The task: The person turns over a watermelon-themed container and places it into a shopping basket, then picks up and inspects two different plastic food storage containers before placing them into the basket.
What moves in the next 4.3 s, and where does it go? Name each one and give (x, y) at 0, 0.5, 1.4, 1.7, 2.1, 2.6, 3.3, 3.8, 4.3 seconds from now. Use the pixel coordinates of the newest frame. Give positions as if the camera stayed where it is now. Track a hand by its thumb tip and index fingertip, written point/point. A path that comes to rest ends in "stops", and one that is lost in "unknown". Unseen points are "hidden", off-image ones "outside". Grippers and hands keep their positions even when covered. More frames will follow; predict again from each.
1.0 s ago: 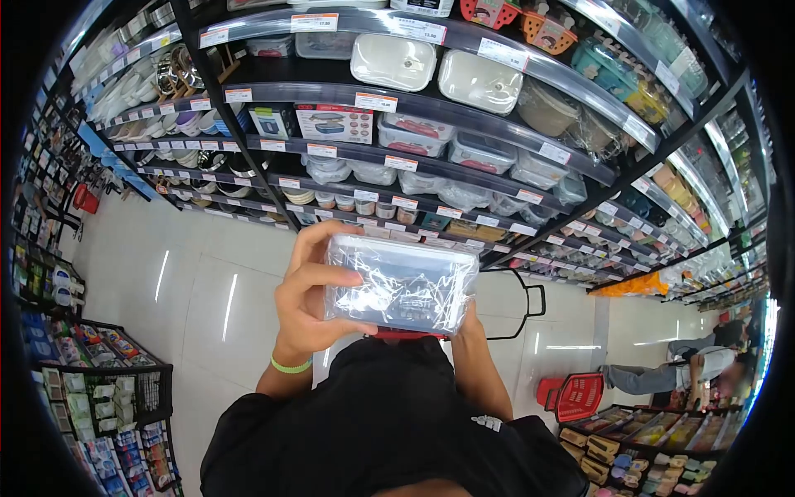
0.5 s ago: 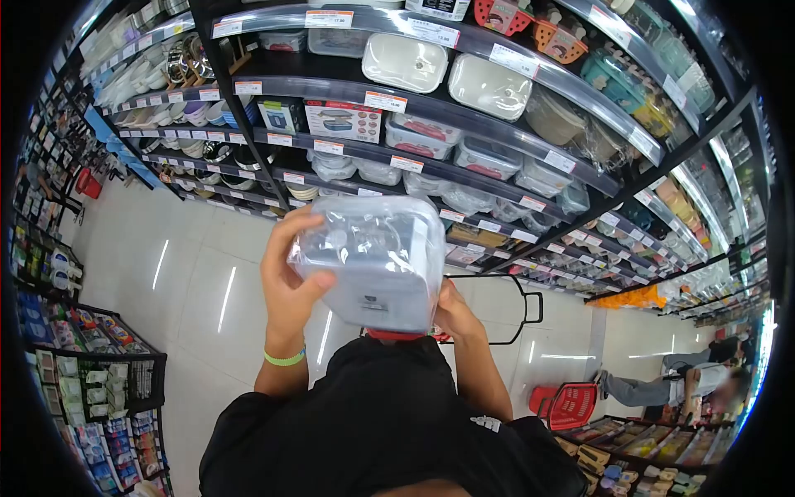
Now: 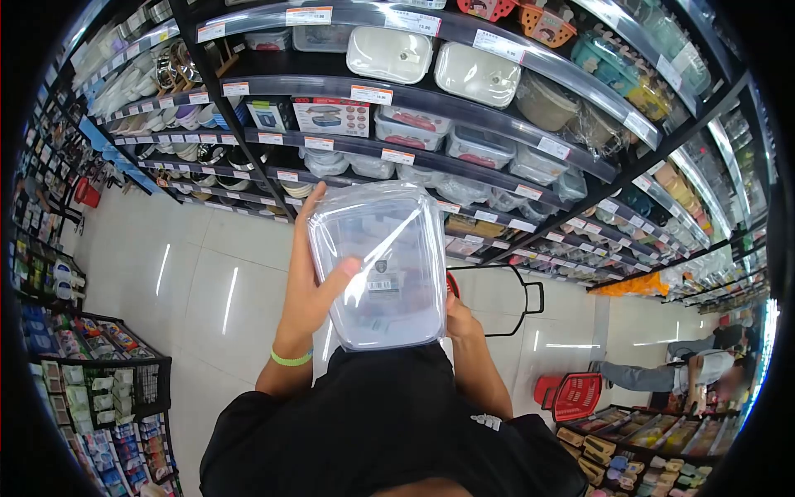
clear plastic food container with red clips: (379, 267) (476, 281) (597, 301) (589, 294) (544, 272) (508, 278) (444, 332) (436, 335) (411, 300)
left hand: (358, 258)/(324, 190) (470, 292)/(417, 191) (599, 303)/(569, 238) (592, 291)/(562, 241) (529, 263)/(512, 238) (501, 293)/(483, 277) (422, 326)/(432, 333) (428, 326)/(424, 332) (404, 299)/(393, 299)

